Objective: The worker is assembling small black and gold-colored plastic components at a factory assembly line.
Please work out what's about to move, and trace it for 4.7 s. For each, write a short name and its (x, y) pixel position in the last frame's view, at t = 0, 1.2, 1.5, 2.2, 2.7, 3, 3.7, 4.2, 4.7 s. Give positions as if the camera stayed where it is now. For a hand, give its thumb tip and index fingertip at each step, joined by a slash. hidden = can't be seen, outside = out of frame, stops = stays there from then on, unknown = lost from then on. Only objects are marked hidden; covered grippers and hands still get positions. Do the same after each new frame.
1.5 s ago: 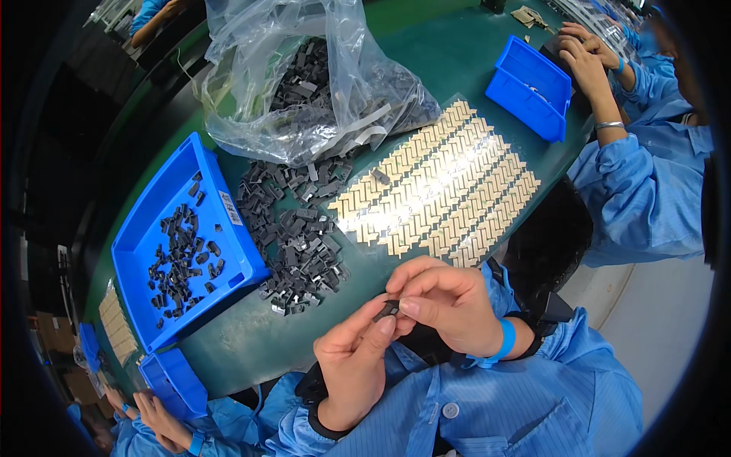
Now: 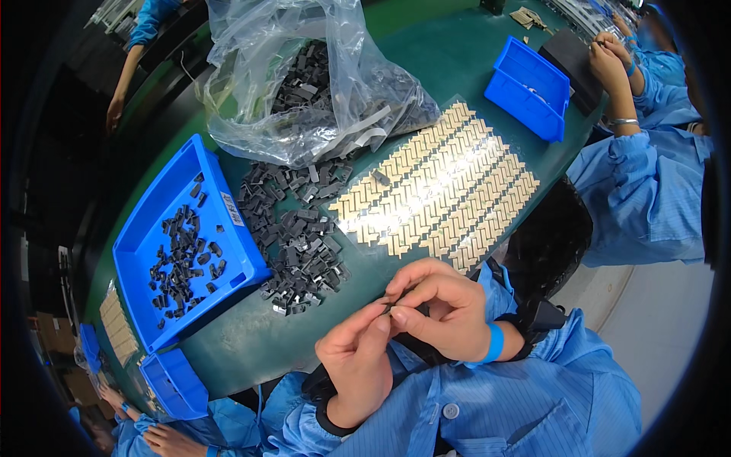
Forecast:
small black plastic piece: (387, 310) (395, 324) (397, 328) hidden hidden hidden hidden hidden hidden
thin black and gold adhesive strip: hidden hidden hidden hidden hidden hidden hidden (464, 334) (448, 318)
left hand: (378, 323)/(377, 301) (400, 339)/(407, 308) (392, 335)/(401, 306) (294, 348)/(302, 340) (411, 358)/(414, 337) (443, 292)/(462, 282) (447, 281)/(465, 275) (447, 339)/(473, 338) (443, 337)/(455, 325)
right hand: (397, 315)/(400, 309) (401, 335)/(403, 336) (404, 324)/(405, 329) (445, 363)/(459, 317) (483, 277)/(480, 269) (484, 276)/(485, 268) (490, 251)/(492, 243) (492, 333)/(484, 321) (467, 329)/(466, 315)

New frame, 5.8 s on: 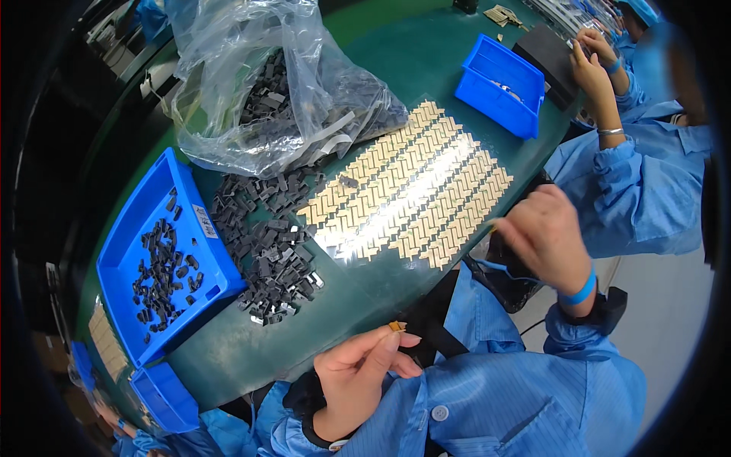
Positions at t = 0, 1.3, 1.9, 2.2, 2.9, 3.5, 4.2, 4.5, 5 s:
small black plastic piece: hidden hidden hidden hidden hidden (355, 316) (370, 316) (363, 315) (363, 323)
thin black and gold adhesive strip: (396, 327) (394, 323) (405, 338) (410, 346) (387, 290) (382, 301) (371, 309) (367, 309) (363, 313)
left hand: (390, 340)/(403, 332) (392, 334)/(395, 320) (390, 358)/(395, 350) (401, 358)/(416, 357) (316, 283)/(304, 275) (351, 323)/(344, 307) (358, 332)/(362, 305) (362, 331)/(358, 298) (367, 332)/(364, 302)
right hand: (503, 231)/(512, 231) (406, 331)/(399, 324) (523, 229)/(525, 228) (426, 338)/(425, 332) (400, 293)/(402, 290) (390, 321)/(390, 300) (385, 318)/(379, 309) (380, 318)/(376, 311) (377, 323)/(373, 313)

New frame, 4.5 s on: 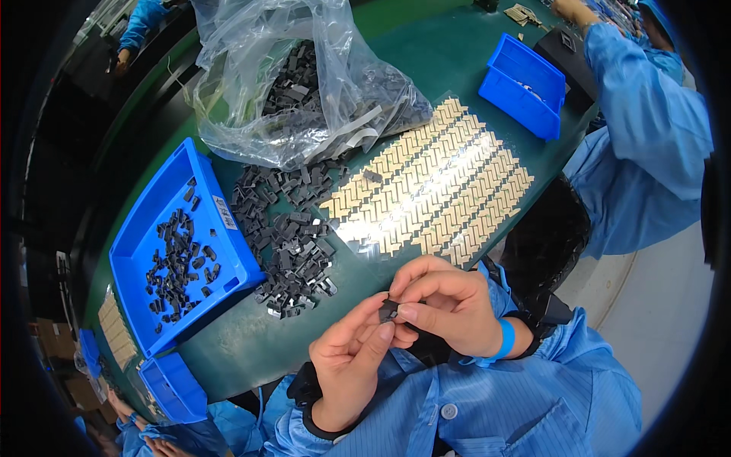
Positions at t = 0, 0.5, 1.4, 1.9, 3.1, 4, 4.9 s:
left hand: (385, 329)/(382, 294) (389, 331)/(388, 298) (393, 331)/(392, 294) (393, 328)/(392, 293) (392, 331)/(394, 298) (391, 332)/(364, 281) (408, 346)/(411, 294)
right hand: (405, 315)/(401, 307) (400, 321)/(397, 310) (404, 317)/(401, 310) (407, 316)/(403, 306) (405, 320)/(409, 315) (406, 325)/(396, 304) (408, 336)/(411, 338)

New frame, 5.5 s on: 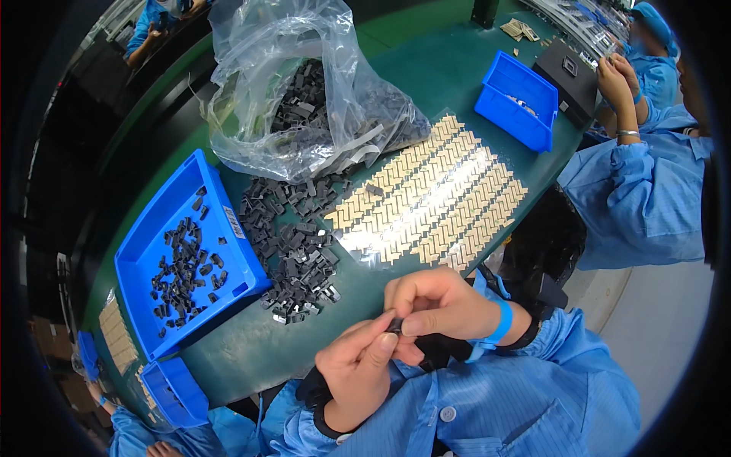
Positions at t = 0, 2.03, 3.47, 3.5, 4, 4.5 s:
left hand: (390, 339)/(389, 310) (400, 307)/(377, 277) (392, 336)/(400, 333) (392, 336)/(400, 332) (397, 336)/(398, 323) (390, 335)/(385, 321)
right hand: (404, 329)/(403, 325) (433, 256)/(429, 247) (426, 321)/(419, 316) (424, 323)/(416, 318) (413, 331)/(412, 322) (409, 332)/(397, 328)

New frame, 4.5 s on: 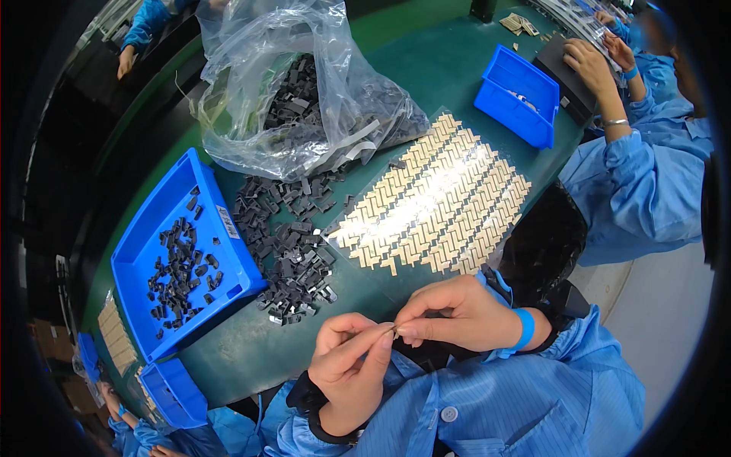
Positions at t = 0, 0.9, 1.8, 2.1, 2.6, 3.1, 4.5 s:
thin black and gold adhesive strip: (395, 330) (386, 329) (417, 292) (406, 288) (390, 304) (383, 308) (381, 308)
left hand: (389, 336)/(383, 321) (385, 336)/(383, 330) (369, 323)/(354, 301) (327, 277)/(319, 266) (360, 334)/(357, 313) (374, 332)/(370, 312) (369, 327)/(369, 312)
right hand: (408, 333)/(397, 329) (568, 222)/(577, 226) (425, 292)/(426, 290) (423, 288)/(422, 286) (407, 320)/(397, 304) (396, 320)/(393, 314) (389, 325)/(392, 316)

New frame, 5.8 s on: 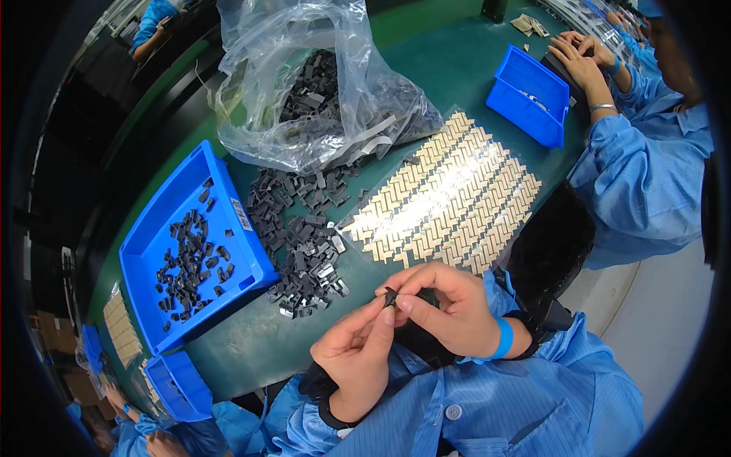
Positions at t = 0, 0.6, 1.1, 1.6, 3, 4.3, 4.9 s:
small black plastic piece: (389, 300) (388, 295) (389, 296) (388, 297) (393, 317) hidden hidden
left hand: (386, 315)/(381, 297) (379, 308)/(376, 289) (378, 309)/(378, 289) (378, 311)/(378, 291) (394, 327)/(392, 294) (179, 292)/(152, 273) (411, 280)/(408, 268)
right hand: (403, 301)/(401, 296) (410, 294)/(409, 290) (401, 298)/(399, 292) (399, 302)/(401, 298) (404, 317)/(409, 317) (460, 331)/(459, 307) (462, 316)/(457, 287)

